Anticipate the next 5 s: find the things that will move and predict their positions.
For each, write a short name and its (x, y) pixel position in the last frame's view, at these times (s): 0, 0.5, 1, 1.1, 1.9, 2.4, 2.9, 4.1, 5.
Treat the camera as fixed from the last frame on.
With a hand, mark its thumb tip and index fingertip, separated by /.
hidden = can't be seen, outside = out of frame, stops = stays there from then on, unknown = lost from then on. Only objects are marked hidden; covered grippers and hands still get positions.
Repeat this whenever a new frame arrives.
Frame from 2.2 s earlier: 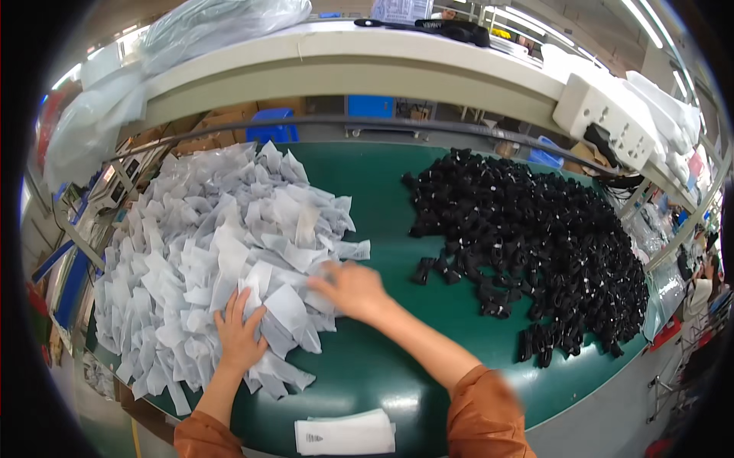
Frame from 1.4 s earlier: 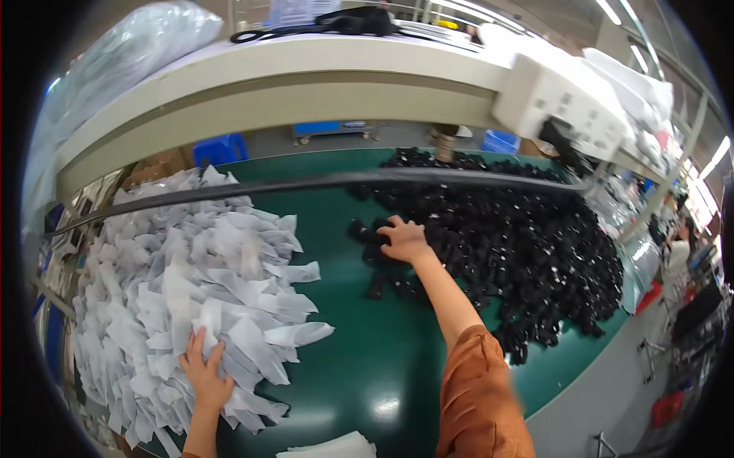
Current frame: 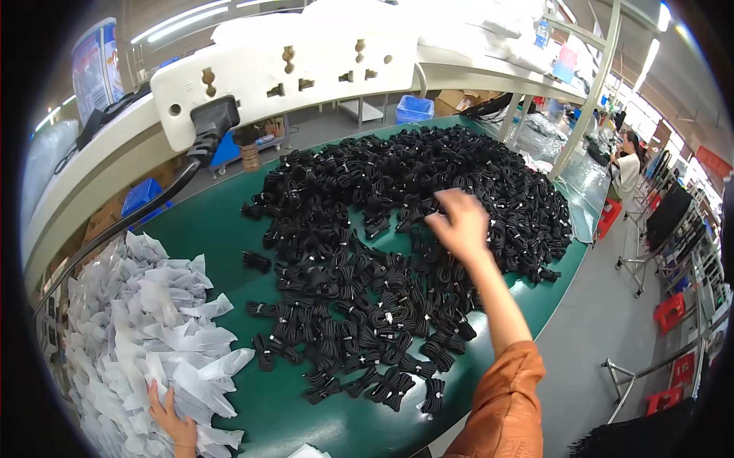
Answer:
coiled black cable: (434, 396) (434, 396) (434, 396) (434, 396) (348, 446) outside outside hidden hidden
coiled black cable: hidden hidden hidden hidden (349, 404) (349, 404) (349, 404) outside outside
translucent white bag: hidden hidden hidden hidden outside outside outside (199, 436) (199, 436)
left hand: (183, 412)/(167, 390) (181, 408)/(169, 384) (193, 439)/(169, 414) outside/(223, 444) outside/(319, 457) outside outside outside outside
right hand: (432, 219)/(441, 195) (428, 236)/(434, 221) (431, 300)/(446, 299) (439, 377)/(462, 371) (355, 450)/(346, 438) outside/(334, 455) outside outside outside/(324, 452)

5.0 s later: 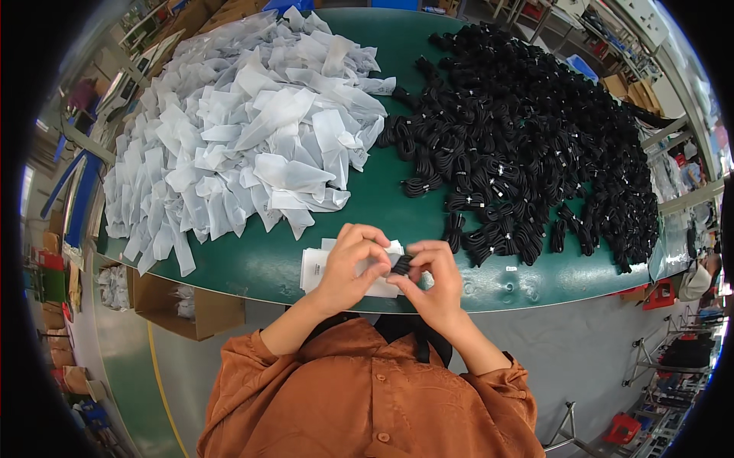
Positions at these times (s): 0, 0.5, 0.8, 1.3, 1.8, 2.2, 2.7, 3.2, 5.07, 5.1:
coiled black cable: (454, 231) (442, 231) (434, 256) (419, 285) (414, 284) (356, 227) hidden hidden hidden hidden
coiled black cable: hidden hidden (476, 238) (476, 238) (476, 238) (476, 238) (444, 245) (418, 286) hidden hidden
coiled black cable: hidden hidden (489, 254) (489, 254) (489, 254) (489, 254) (489, 254) (489, 254) (423, 285) (421, 285)
translucent white bag: (373, 268) (250, 182) (250, 182) (250, 182) (250, 182) (250, 182) hidden hidden hidden hidden
translucent white bag: hidden (357, 270) (340, 271) (342, 270) (347, 253) (364, 232) (260, 174) (260, 174) hidden hidden
translucent white bag: hidden hidden hidden hidden hidden (359, 273) (359, 273) (341, 270) (262, 170) (262, 170)
left hand: (387, 268)/(382, 265) (335, 226)/(336, 208) (386, 280)/(385, 276) (388, 278)/(385, 275) (391, 285)/(389, 283) (338, 216)/(339, 217) (390, 286)/(389, 274) (384, 278)/(384, 274) stops
right hand: (393, 276)/(410, 257) (438, 240)/(452, 223) (432, 264)/(441, 246) (423, 293)/(425, 274) (406, 292)/(414, 276) (434, 257)/(443, 236) (444, 257)/(451, 238) (424, 295)/(425, 277) stops

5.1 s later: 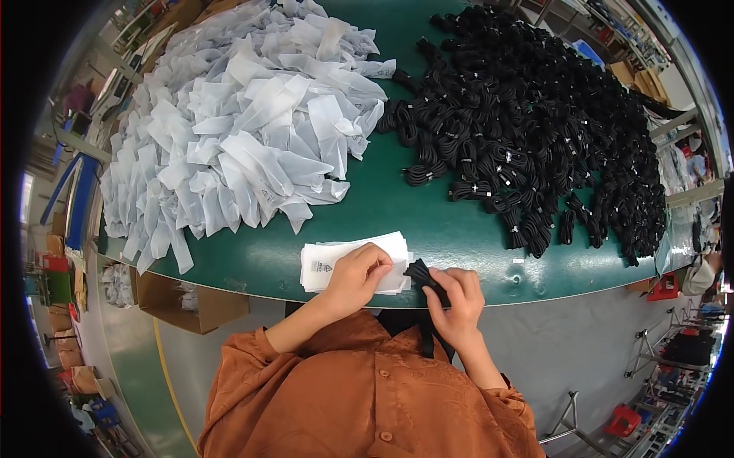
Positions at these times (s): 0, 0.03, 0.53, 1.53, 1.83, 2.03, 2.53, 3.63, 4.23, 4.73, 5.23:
coiled black cable: (424, 173) (424, 173) (424, 173) (436, 181) (431, 221) (430, 244) (418, 286) hidden hidden hidden hidden
coiled black cable: hidden hidden (472, 197) (472, 197) (472, 197) (472, 197) (472, 197) (458, 215) (431, 264) (423, 277) (416, 283)
translucent white bag: (342, 266) (342, 265) (342, 266) (307, 144) (307, 144) (307, 144) (307, 144) hidden hidden hidden hidden
translucent white bag: hidden hidden hidden (340, 263) (342, 264) (342, 264) (350, 248) (270, 141) stops
translucent white bag: hidden hidden hidden hidden hidden hidden hidden (357, 262) (342, 262) (342, 261) (349, 249)
left hand: (388, 270)/(386, 267) (386, 268)/(385, 266) (395, 285)/(394, 282) (392, 283)/(394, 267) (393, 278)/(392, 273) (389, 269)/(386, 267) (395, 284)/(395, 283) (245, 111)/(225, 90) (399, 273)/(396, 265) (391, 265)/(388, 261) (393, 283)/(394, 281)
right hand: (432, 286)/(435, 269) (431, 287)/(432, 272) (421, 282)/(430, 275) (424, 198)/(433, 196) (431, 232)/(444, 216) (433, 257)/(442, 243) (414, 298)/(417, 278) (464, 225)/(467, 211) (429, 270)/(442, 261) (424, 281)/(435, 272) (411, 290)/(417, 282)

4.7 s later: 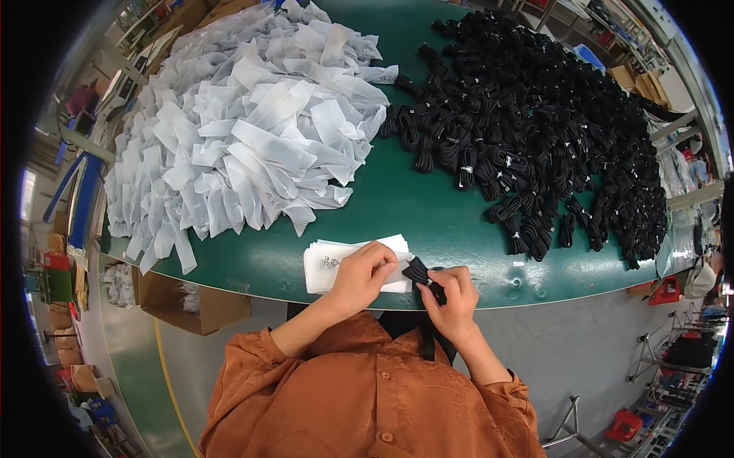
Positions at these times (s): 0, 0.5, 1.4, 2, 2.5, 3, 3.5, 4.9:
coiled black cable: hidden hidden hidden (429, 211) (435, 260) (418, 282) (421, 289) hidden
coiled black cable: hidden hidden hidden hidden (439, 198) (439, 198) (439, 198) (425, 276)
translucent white bag: hidden hidden (348, 269) (348, 269) (344, 266) (345, 262) (354, 245) (305, 132)
left hand: (392, 267)/(389, 264) (395, 285)/(395, 283) (344, 202)/(343, 178) (398, 285)/(399, 273) (399, 274)/(397, 270) (390, 269)/(390, 266) (398, 284)/(396, 281) (388, 269)/(387, 267)
right hand: (424, 283)/(435, 274) (412, 292)/(417, 285) (390, 147)/(392, 122) (431, 226)/(435, 206) (436, 269)/(442, 254) (427, 278)/(416, 277) (416, 288)/(418, 271) (433, 284)/(434, 267)

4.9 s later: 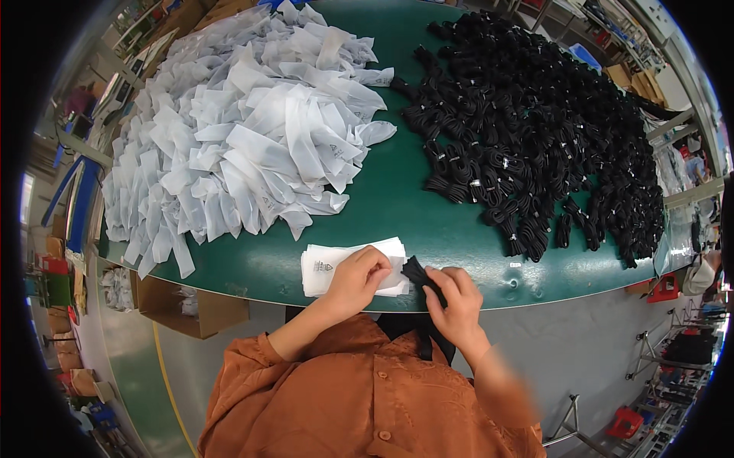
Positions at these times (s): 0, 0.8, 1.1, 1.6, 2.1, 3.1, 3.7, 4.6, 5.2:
coiled black cable: (422, 278) (410, 275) (415, 255) (380, 255) hidden hidden hidden hidden hidden
coiled black cable: (447, 189) (447, 189) (447, 189) (447, 189) (448, 188) (410, 290) (371, 230) hidden hidden
coiled black cable: hidden hidden hidden hidden hidden (419, 158) (419, 158) (430, 256) (419, 289)
translucent white bag: (343, 268) (349, 267) (378, 259) (375, 261) hidden hidden hidden hidden hidden
translucent white bag: hidden hidden hidden hidden (357, 267) (346, 269) (366, 232) (308, 164) (308, 164)
translucent white bag: hidden hidden hidden hidden hidden hidden (355, 275) (341, 272) (345, 257)
left hand: (385, 272)/(384, 270) (391, 273)/(385, 270) (390, 265)/(382, 260) (389, 240)/(385, 243) (245, 124)/(238, 106) (391, 278)/(389, 274) (351, 217)/(351, 216) (391, 277)/(388, 273) (390, 292)/(389, 289)
right hand: (430, 287)/(432, 270) (408, 287)/(411, 274) (404, 271)/(430, 257) (392, 267)/(394, 256) (447, 204)/(451, 187) (419, 298)/(414, 277) (428, 217)/(426, 199) (431, 268)/(439, 253) (416, 298)/(415, 281)

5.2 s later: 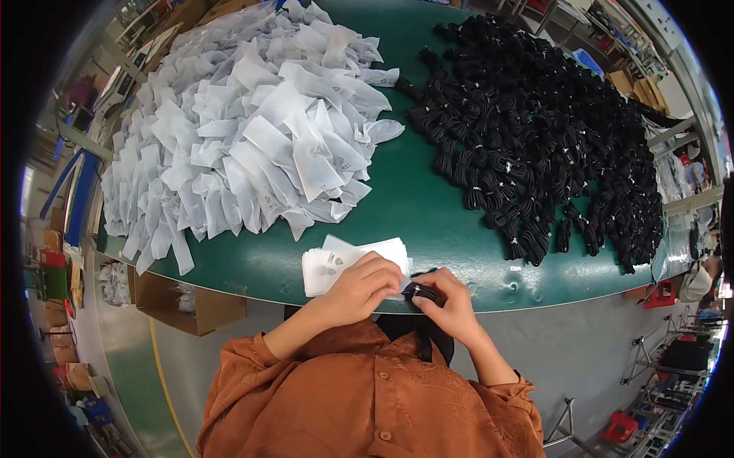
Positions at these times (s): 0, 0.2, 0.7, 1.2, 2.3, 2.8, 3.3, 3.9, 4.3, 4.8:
coiled black cable: (421, 291) (415, 287) (386, 248) hidden hidden hidden hidden hidden hidden hidden
coiled black cable: (444, 159) (444, 159) (444, 159) (450, 160) (420, 284) (416, 287) (368, 220) hidden hidden hidden
coiled black cable: hidden hidden hidden hidden (462, 169) (462, 169) (462, 169) (428, 229) (427, 279) (419, 280)
translucent white bag: (346, 258) (345, 258) (374, 253) hidden hidden hidden hidden hidden hidden hidden
translucent white bag: hidden hidden hidden (359, 268) (344, 270) (346, 272) (367, 220) (296, 119) stops
left hand: (392, 293)/(391, 290) (389, 281)/(388, 278) (385, 242)/(378, 242) (297, 157)/(288, 133) (389, 276)/(388, 273) (393, 279)/(390, 275) (341, 195)/(347, 191) (398, 285)/(394, 276) (388, 275)/(385, 272) (384, 274)/(381, 270)
right hand: (417, 299)/(416, 282) (414, 290)/(415, 277) (396, 261)/(399, 249) (432, 173)/(441, 165) (425, 288)/(425, 279) (416, 294)/(412, 276) (445, 216)/(450, 202) (433, 242)/(441, 226) (430, 288)/(427, 276) (425, 281)/(418, 277)

